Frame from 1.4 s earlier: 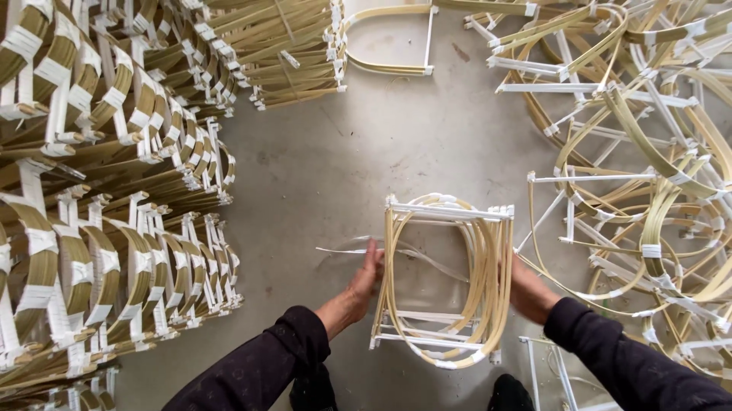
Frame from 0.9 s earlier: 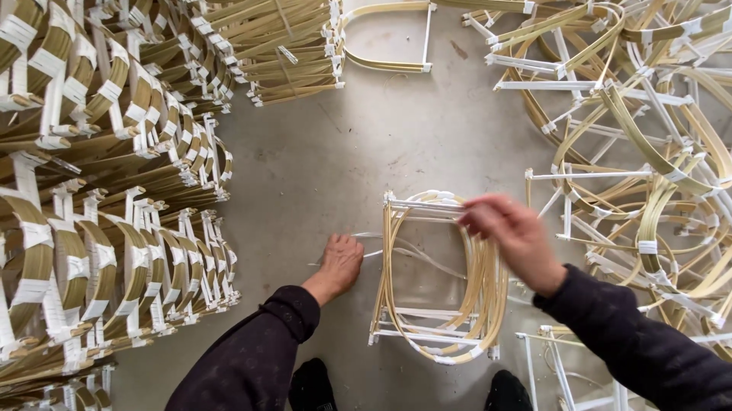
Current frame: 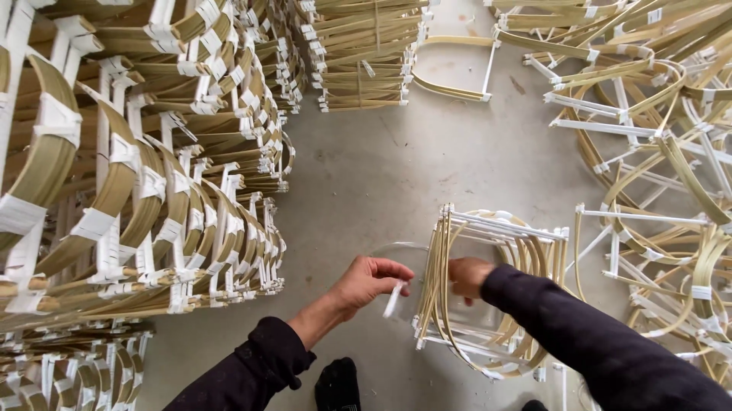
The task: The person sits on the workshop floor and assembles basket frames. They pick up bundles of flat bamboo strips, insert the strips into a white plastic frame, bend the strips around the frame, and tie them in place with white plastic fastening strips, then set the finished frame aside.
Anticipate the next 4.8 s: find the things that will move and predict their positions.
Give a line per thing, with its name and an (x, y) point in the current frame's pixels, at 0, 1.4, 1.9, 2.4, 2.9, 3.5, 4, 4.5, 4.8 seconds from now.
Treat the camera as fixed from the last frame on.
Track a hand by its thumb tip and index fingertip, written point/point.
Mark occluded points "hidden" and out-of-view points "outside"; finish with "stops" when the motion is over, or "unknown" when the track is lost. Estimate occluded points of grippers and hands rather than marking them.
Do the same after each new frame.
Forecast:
white plastic tie strip: (396, 295) (468, 274) (466, 273) (455, 274) (457, 275) (463, 266) (457, 261) (450, 265) (449, 268)
left hand: (401, 286)/(411, 278) (460, 273)/(467, 270) (458, 289)/(469, 285) (427, 257)/(437, 264) (433, 253)/(430, 268) (453, 260)/(456, 266) (443, 259)/(442, 260) (439, 262)/(439, 261) (443, 266)/(440, 264)
right hand: (452, 287)/(452, 284) (471, 279)/(459, 261) (462, 280)/(456, 283) (478, 253)/(468, 262) (479, 249)/(471, 257) (445, 274)/(442, 269) (462, 266)/(459, 257) (450, 264)/(448, 263) (452, 269)/(443, 268)

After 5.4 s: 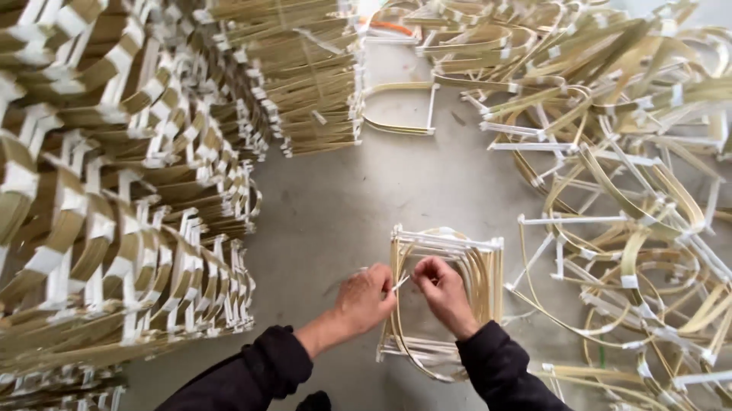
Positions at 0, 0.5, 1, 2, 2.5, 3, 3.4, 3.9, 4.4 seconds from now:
white plastic tie strip: (400, 283) (401, 262) stops
white plastic tie strip: hidden (488, 302) (487, 298) (488, 271) (489, 272) (497, 300) (495, 284) (492, 270) (494, 276)
left hand: (394, 287)/(387, 284) (435, 299)/(439, 289) (433, 286)/(438, 274) (423, 284)/(418, 284) (445, 282)/(434, 287) (488, 301)/(491, 292) (484, 304)/(496, 300) (485, 296)/(489, 295) (496, 291)/(500, 293)
right hand: (416, 268)/(418, 266) (505, 278)/(504, 271) (517, 303)/(520, 302) (541, 263)/(534, 259) (501, 277)/(496, 271) (502, 303)/(501, 293) (500, 278)/(489, 261) (500, 263)/(490, 252) (480, 281)/(477, 281)

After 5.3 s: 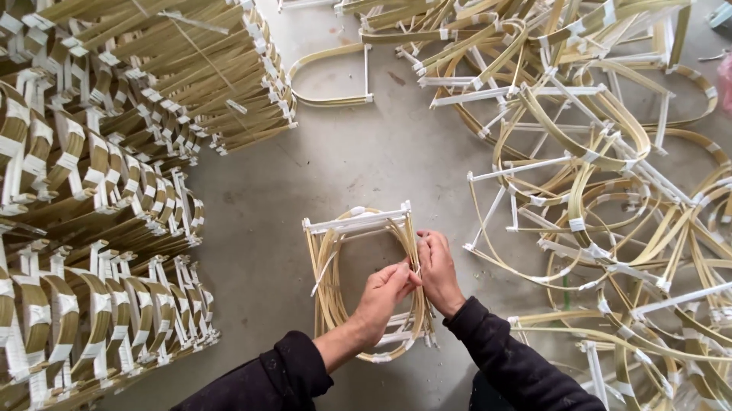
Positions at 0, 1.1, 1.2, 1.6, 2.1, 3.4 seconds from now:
white plastic tie strip: (416, 269) (420, 254) (423, 258) (441, 248) (446, 240) (427, 255)
left hand: (402, 266)/(415, 284) (408, 260)/(404, 280) (407, 255)/(405, 275) (437, 244)/(433, 255) (427, 261)/(419, 252) (426, 260)/(420, 253)
right hand: (421, 242)/(419, 245) (432, 226)/(428, 231) (443, 232)/(436, 236) (442, 258)/(435, 250) (435, 253)/(430, 253) (438, 254)/(424, 252)

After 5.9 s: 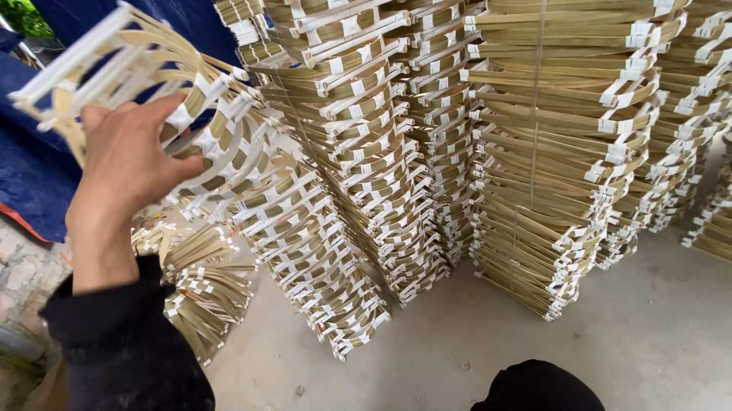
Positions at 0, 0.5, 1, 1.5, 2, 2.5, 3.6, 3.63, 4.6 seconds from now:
bundle of U-shaped bamboo frames: (137, 108) (205, 110) hidden hidden hidden hidden hidden hidden hidden
left hand: (201, 163)/(186, 103) (223, 126)/(216, 79) (287, 136)/(292, 111) outside outside outside outside outside outside

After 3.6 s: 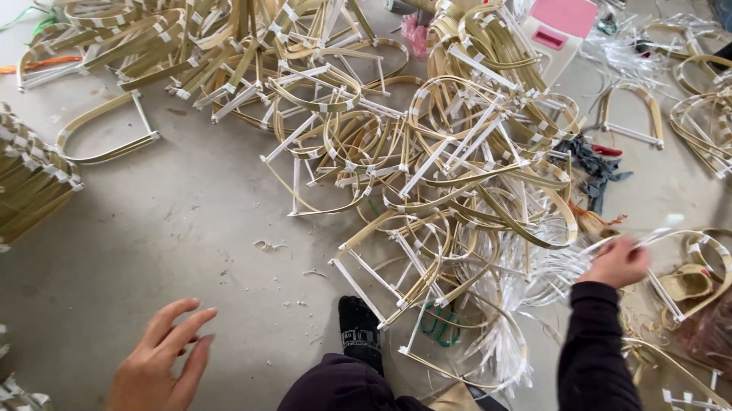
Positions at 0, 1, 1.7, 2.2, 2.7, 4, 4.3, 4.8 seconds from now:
pair of long white plastic strips: (635, 241) (66, 243) (149, 217) (165, 257) (121, 227) (251, 276) (248, 279) (237, 279)
U-shaped bamboo frame with white crossbar: hidden hidden hidden hidden hidden (236, 175) (233, 109) (193, 165)
left hand: (211, 337)/(212, 309) (131, 276)/(158, 278) (142, 229)/(159, 231) (168, 265)/(183, 261) (114, 241)/(135, 237) (211, 305)/(219, 299) (210, 307)/(217, 302) (204, 311)/(211, 304)
right hand: (620, 235)/(615, 244) (106, 242)/(98, 243) (160, 216)/(151, 224) (209, 298)/(217, 315) (256, 184)/(248, 174) (254, 222)/(256, 223) (260, 159)/(252, 158) (242, 207)/(241, 204)

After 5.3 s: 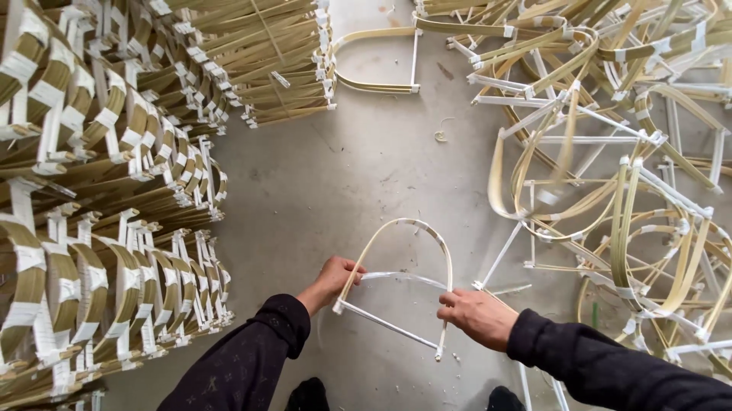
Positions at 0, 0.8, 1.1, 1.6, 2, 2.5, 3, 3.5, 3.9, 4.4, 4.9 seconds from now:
U-shaped bamboo frame with white crossbar: hidden (455, 227) (403, 261) (376, 245) (408, 285) (410, 282) (414, 284) (412, 284) stops
U-shaped bamboo frame with white crossbar: hidden (561, 189) (509, 175) (489, 170) (489, 170) (489, 174) (520, 187) (412, 280) (407, 280) stops
U-shaped bamboo frame with white crossbar: hidden hidden (494, 176) (486, 176) (486, 176) (486, 176) (486, 176) (486, 176) (465, 157) (418, 278) (419, 283)
U-shaped bamboo frame with white crossbar: hidden hidden hidden (630, 204) (616, 186) stops
left hand: (361, 276)/(365, 273) (361, 244)/(373, 256) (366, 263)/(370, 260) (337, 248)/(336, 241) (372, 281)/(365, 267) (369, 286)/(356, 259) (368, 273)/(358, 255) (378, 286)/(360, 253) (371, 290)/(364, 247) (352, 257)/(365, 263) (374, 273)/(371, 241)
right hand: (456, 318)/(446, 316) (437, 309)/(432, 298) (427, 334)/(420, 309) (612, 209)/(625, 199) (515, 244)/(533, 227) (501, 208)/(499, 205) (600, 142)/(579, 155) (470, 217)/(476, 203) (476, 216)/(477, 211) (464, 313)/(462, 321) (591, 224)/(600, 218)

